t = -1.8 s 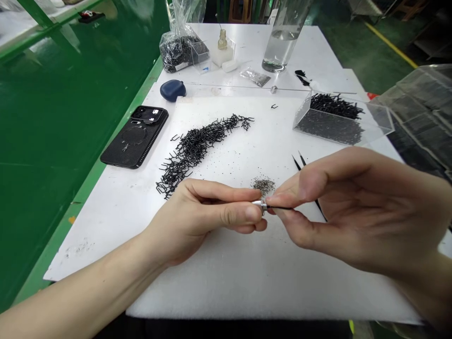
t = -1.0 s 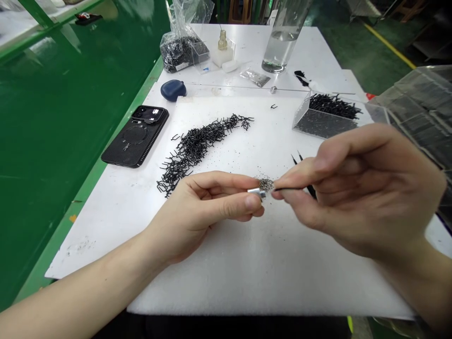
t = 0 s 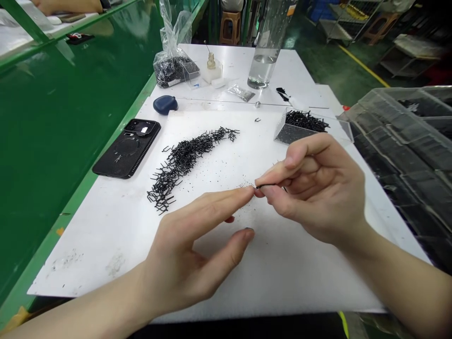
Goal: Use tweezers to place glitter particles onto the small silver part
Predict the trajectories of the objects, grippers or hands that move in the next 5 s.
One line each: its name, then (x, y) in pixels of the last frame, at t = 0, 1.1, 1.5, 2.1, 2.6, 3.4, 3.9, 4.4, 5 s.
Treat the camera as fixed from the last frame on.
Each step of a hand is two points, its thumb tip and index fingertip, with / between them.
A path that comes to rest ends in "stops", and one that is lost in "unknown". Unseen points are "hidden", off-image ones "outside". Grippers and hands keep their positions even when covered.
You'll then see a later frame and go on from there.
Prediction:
small silver metal block: hidden (255, 230) (253, 230) (250, 231) (249, 232) (249, 230) (248, 221) stops
black tweezers: (305, 195) (305, 195) (305, 195) (361, 167) (325, 167) (311, 169) (304, 181) (296, 199) (295, 201)
small black U-shaped piece: (266, 186) (334, 106) hidden hidden hidden hidden hidden hidden hidden
left hand: (241, 243)/(267, 196) (246, 235)/(263, 218) (249, 234)/(260, 227) (248, 232)/(255, 223) (244, 231)/(255, 225) (242, 232)/(253, 227) (243, 222)/(251, 217) (247, 224)/(251, 223) (245, 222)/(250, 221)
right hand: (261, 194)/(292, 171) (343, 100)/(343, 93) (360, 116)/(346, 119) (318, 145)/(289, 150) (277, 179)/(265, 178) (274, 187)/(268, 181) (274, 198)/(271, 189) (270, 220)/(261, 214) (271, 221)/(261, 215)

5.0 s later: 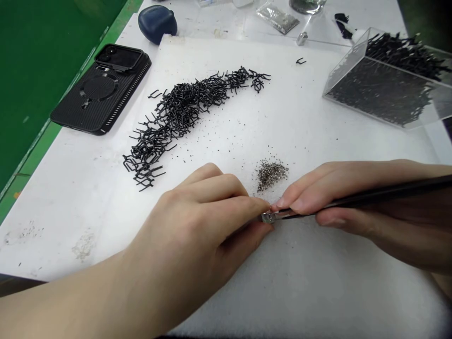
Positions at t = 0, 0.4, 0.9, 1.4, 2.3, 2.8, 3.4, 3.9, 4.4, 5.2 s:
black tweezers: (367, 197) (372, 196) (370, 201) (370, 194) (372, 194) (371, 195) (448, 136) (358, 211) (341, 212) (341, 212)
left hand: (263, 215)/(269, 214) (263, 220)/(271, 217) (265, 220)/(270, 218) (266, 219)/(272, 213) (266, 222)/(274, 216) (265, 218)/(272, 215) (266, 221)/(273, 214) (260, 221)/(268, 217) (269, 230)/(263, 218) (260, 224)/(266, 216)
right hand: (306, 220)/(298, 213) (307, 218)/(304, 220) (307, 220)/(301, 222) (309, 213)/(304, 218) (306, 215)/(302, 218) (311, 219)/(306, 221) (338, 156)/(331, 158) (360, 196)/(331, 188) (264, 80)/(266, 84) (265, 84)/(262, 73)

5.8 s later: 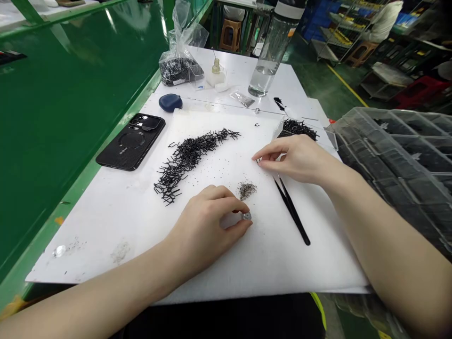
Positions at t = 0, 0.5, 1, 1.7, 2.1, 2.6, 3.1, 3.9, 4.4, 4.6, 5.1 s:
small silver metal block: (246, 217) (244, 205) (243, 195) (246, 196) (247, 197) (248, 203) (248, 203) (248, 200) (248, 197) (246, 197) (250, 220)
small black U-shaped piece: (258, 161) (276, 170) (259, 193) (257, 195) (259, 198) (262, 197) (262, 204) (262, 200) (268, 194) (277, 182) (276, 180)
left hand: (244, 218)/(250, 214) (255, 209)/(253, 198) (249, 202)/(249, 181) (254, 203)/(251, 186) (252, 204)/(250, 188) (252, 210)/(249, 196) (253, 211)/(250, 195) (253, 208)/(251, 191) (253, 205)/(252, 189) (254, 207)/(262, 191) (255, 230)/(265, 208)
right hand: (264, 164)/(256, 162) (273, 173)/(277, 166) (266, 202)/(265, 194) (263, 200)/(268, 191) (264, 202)/(268, 190) (236, 211)/(242, 181) (263, 207)/(267, 201) (261, 207)/(268, 195) (265, 201)/(278, 187) (271, 190)/(290, 172) (271, 188)/(286, 168)

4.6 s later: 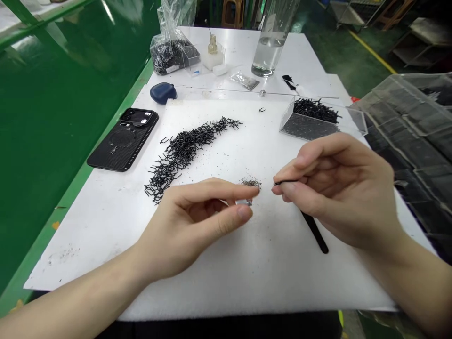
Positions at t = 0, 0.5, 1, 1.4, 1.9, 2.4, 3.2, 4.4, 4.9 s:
small silver metal block: (244, 202) (252, 226) stops
black tweezers: (309, 219) (309, 219) (309, 219) (309, 219) (309, 219) (309, 219) (335, 221) (309, 160) (301, 162)
small black U-shaped piece: (284, 182) (282, 180) (277, 182) (279, 185) (281, 182) (366, 89) hidden hidden hidden
left hand: (254, 215)/(263, 195) (257, 239)/(268, 214) (250, 236)/(279, 184) (232, 220)/(285, 196) (228, 215)/(281, 204) (242, 223)/(264, 189) (251, 227)/(262, 220) (248, 229)/(260, 221) (248, 229)/(260, 223)
right hand: (276, 191)/(301, 169) (276, 189)/(295, 164) (270, 192)/(290, 170) (272, 193)/(292, 178) (278, 196)/(297, 180) (357, 101)/(369, 88) (292, 191)/(285, 169) (279, 176)/(281, 171) (276, 178)/(281, 177)

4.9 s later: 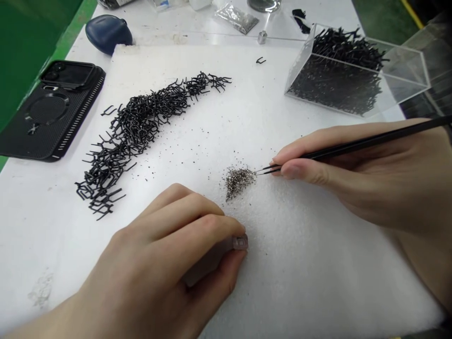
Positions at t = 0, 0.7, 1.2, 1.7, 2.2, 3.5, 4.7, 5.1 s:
black tweezers: (357, 145) (358, 141) (353, 153) (354, 155) (353, 157) (321, 214) (315, 209) (316, 210)
left hand: (232, 246)/(250, 240) (232, 244)/(248, 239) (235, 246)/(244, 241) (233, 241)/(241, 242) (234, 239)/(242, 241) (235, 237)/(238, 234) stops
right hand: (276, 168)/(285, 168) (274, 165)/(282, 166) (273, 172)/(277, 170) (273, 176)/(276, 169) (272, 177)/(276, 168) (268, 234)/(259, 236) (266, 227)/(262, 233) (265, 228)/(262, 236)

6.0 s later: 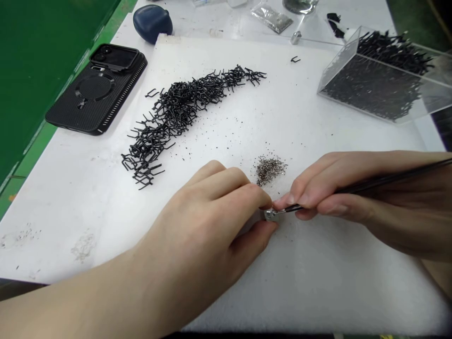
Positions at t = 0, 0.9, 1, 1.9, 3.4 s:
black tweezers: (367, 185) (371, 184) (372, 186) (386, 162) (368, 187)
left hand: (266, 215)/(265, 214) (267, 215)/(264, 214) (265, 215)/(264, 214) (273, 225)/(278, 200) (264, 218)/(266, 218)
right hand: (308, 208)/(309, 208) (307, 215)/(308, 209) (307, 216)/(309, 210) (303, 187)/(304, 184) (309, 209)/(302, 209)

